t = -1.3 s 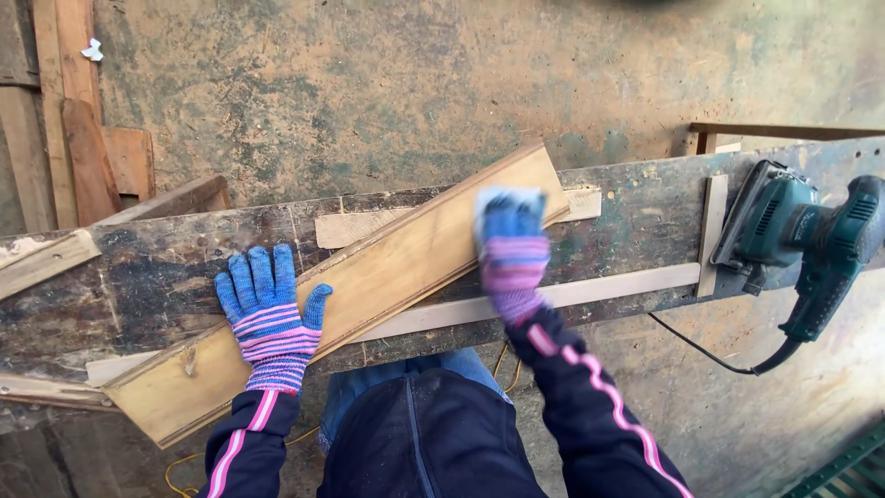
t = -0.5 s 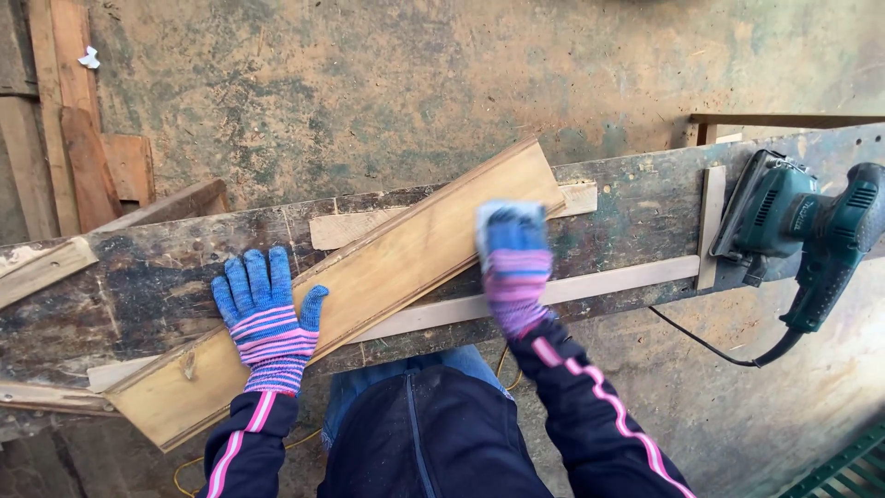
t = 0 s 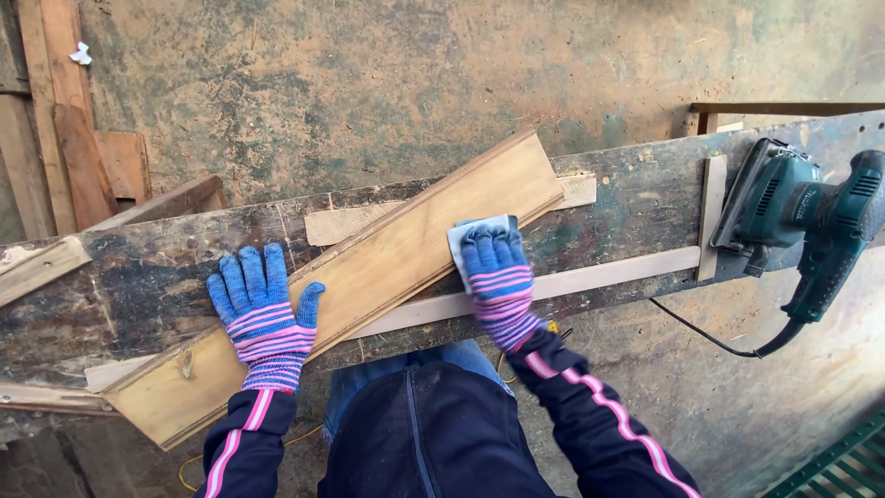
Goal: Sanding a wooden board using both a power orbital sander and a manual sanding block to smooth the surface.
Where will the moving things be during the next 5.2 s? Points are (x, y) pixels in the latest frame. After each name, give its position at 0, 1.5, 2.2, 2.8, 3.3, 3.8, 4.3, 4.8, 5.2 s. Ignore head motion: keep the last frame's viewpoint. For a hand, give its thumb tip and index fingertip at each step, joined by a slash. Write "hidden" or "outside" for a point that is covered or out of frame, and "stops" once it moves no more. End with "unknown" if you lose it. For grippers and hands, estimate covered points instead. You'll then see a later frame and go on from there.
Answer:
light blue sanding block: (481, 243) (541, 151) (395, 236) (373, 281) (386, 291) (418, 269) (469, 232) (529, 184) (512, 210)
light wooden board with grooved edges: (343, 288) (343, 292) (345, 292) (349, 299) (332, 309) (310, 316) (326, 309) (332, 304) (329, 302)
left hand: (320, 288)/(271, 247) (322, 295)/(274, 254) (320, 293)/(271, 254) (312, 296)/(269, 259) (273, 332)/(221, 288) (256, 328)/(209, 287) (268, 324)/(221, 284) stops
right hand: (473, 244)/(478, 230) (509, 169)/(508, 155) (390, 267)/(383, 246) (391, 291)/(387, 269) (373, 309)/(370, 283) (403, 279)/(408, 268) (453, 237)/(456, 221) (489, 220)/(493, 199) (491, 231)/(497, 211)

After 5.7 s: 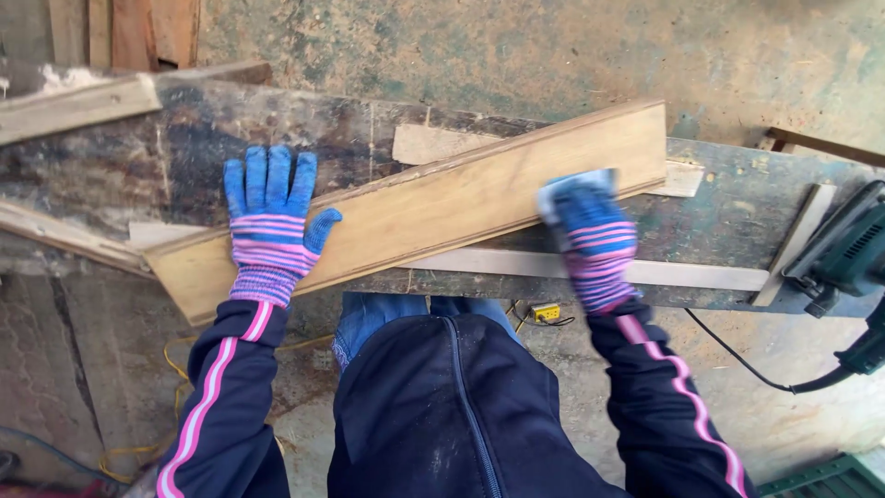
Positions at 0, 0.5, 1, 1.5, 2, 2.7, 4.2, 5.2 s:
light blue sanding block: (577, 195) (476, 224) (440, 241) (444, 246) (380, 244) (513, 209) (451, 196) (574, 116)
light wooden board with grooved edges: (412, 214) (400, 223) (383, 231) (378, 236) (385, 229) (404, 222) (385, 217) (372, 222)
left hand: (338, 216)/(304, 157) (325, 221)/(287, 162) (324, 229)/(284, 166) (322, 227)/(282, 167) (329, 225)/(288, 167) (366, 193)/(305, 159) (368, 190)/(305, 157) (355, 187)/(289, 157)
right hand: (556, 219)/(555, 201) (478, 253)/(455, 230) (438, 263)/(424, 245) (444, 264)/(433, 247) (376, 268)/(369, 252) (505, 236)/(499, 209) (444, 235)/(439, 190) (562, 144)/(562, 113)

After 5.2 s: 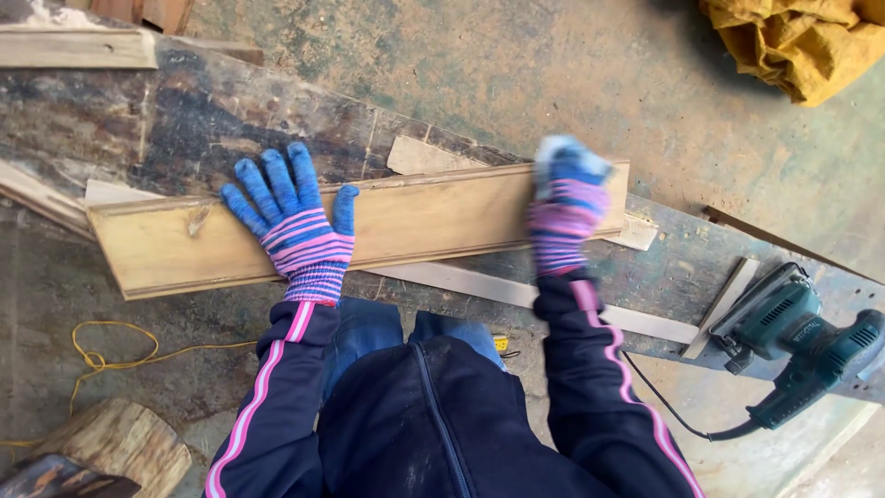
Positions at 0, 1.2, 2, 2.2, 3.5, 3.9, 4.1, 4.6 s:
light blue sanding block: (567, 160) (603, 159) (466, 167) (577, 158) (552, 166) (497, 226) (519, 238) (443, 252)
light wooden board with grooved edges: (362, 225) (358, 225) (365, 223) (365, 225) (366, 226) (368, 222) (372, 220) (381, 224)
right hand: (552, 183)/(557, 156) (591, 164)/(584, 159) (458, 176)/(457, 168) (562, 154)/(563, 173) (540, 186)/(536, 159) (500, 246)/(496, 214) (517, 272)/(504, 243) (437, 284)/(425, 262)

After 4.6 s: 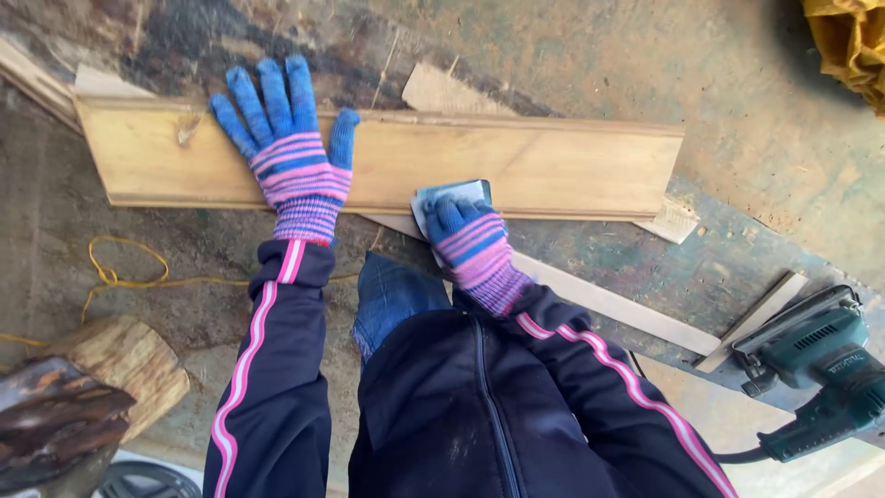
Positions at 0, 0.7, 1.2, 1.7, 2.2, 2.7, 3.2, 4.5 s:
light blue sanding block: (451, 206) (556, 201) (553, 195) (565, 193) (619, 199) (477, 197) (253, 193) (180, 194)
light wooden board with grooved edges: (386, 163) (395, 159) (400, 155) (399, 156) (402, 159) (373, 156) (367, 159) (329, 142)
left hand: (352, 109)/(290, 53) (362, 119)/(308, 59) (365, 119)/(312, 61) (371, 115)/(314, 63) (362, 111)/(303, 54) (262, 150)/(183, 39) (224, 156)/(170, 103) (228, 115)/(181, 69)
right hand: (440, 240)/(429, 214) (536, 226)/(539, 202) (537, 225)/(534, 197) (554, 229)/(545, 204) (592, 213)/(593, 198) (463, 224)/(450, 205) (236, 213)/(233, 199) (175, 208)/(186, 196)

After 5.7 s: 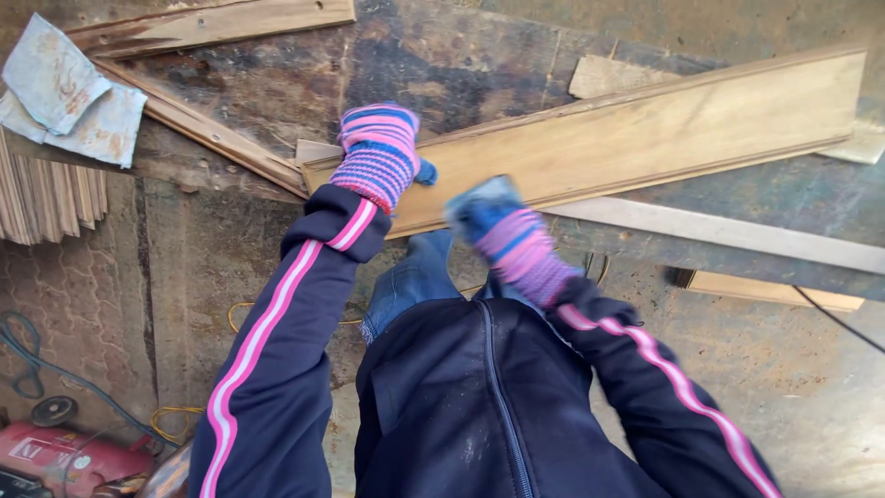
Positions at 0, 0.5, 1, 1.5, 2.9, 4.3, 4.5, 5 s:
light blue sanding block: (483, 203) (538, 189) (744, 175) (819, 161) (858, 139) (382, 207) (407, 210) (433, 206)
light wooden board with grooved edges: (588, 147) (560, 151) (543, 165) (544, 164) (634, 139) (532, 159) (552, 143) (558, 149)
left hand: (423, 160)/(378, 129) (442, 116)/(430, 122) (438, 129)/(418, 143) (442, 131)/(423, 137) (452, 155)/(409, 78) (348, 163)/(302, 150) (343, 163)/(299, 153) (356, 154)/(316, 137)
right hand: (463, 225)/(463, 214) (516, 211)/(525, 208) (710, 183)/(715, 175) (792, 177)/(787, 164) (839, 152)/(827, 152) (344, 249)/(337, 225) (402, 240)/(398, 226) (415, 231)/(418, 224)

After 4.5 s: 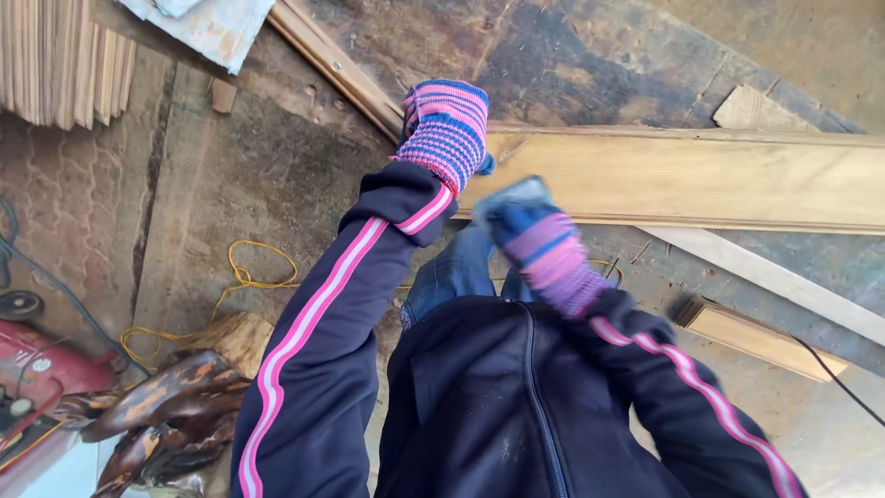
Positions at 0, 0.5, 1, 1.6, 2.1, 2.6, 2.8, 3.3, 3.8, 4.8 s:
light blue sanding block: (512, 203) (538, 207) (679, 225) (812, 233) (862, 243) (865, 207) (725, 198) (701, 216) (665, 204) (728, 213)
light wooden board with grooved edges: (705, 178) (690, 184) (716, 191) (724, 192) (723, 196) (719, 198) (721, 196) (684, 194) (708, 201) (691, 198)
left hand: (463, 139)/(426, 116) (480, 133)/(449, 104) (680, 180)/(687, 113) (704, 180)/(710, 120) (701, 184)/(714, 121) (686, 182)/(697, 120) (679, 182)/(693, 121) (661, 181)/(670, 119) (646, 204)/(661, 98) (604, 168)/(582, 94)
right hand: (498, 233)/(496, 217) (513, 227)/(515, 220) (665, 243)/(666, 227) (797, 251)/(803, 239) (840, 275)/(850, 253) (830, 224)/(850, 194) (706, 232)/(704, 200) (672, 244)/(681, 213) (639, 228)/(656, 196) (700, 231)/(728, 197)

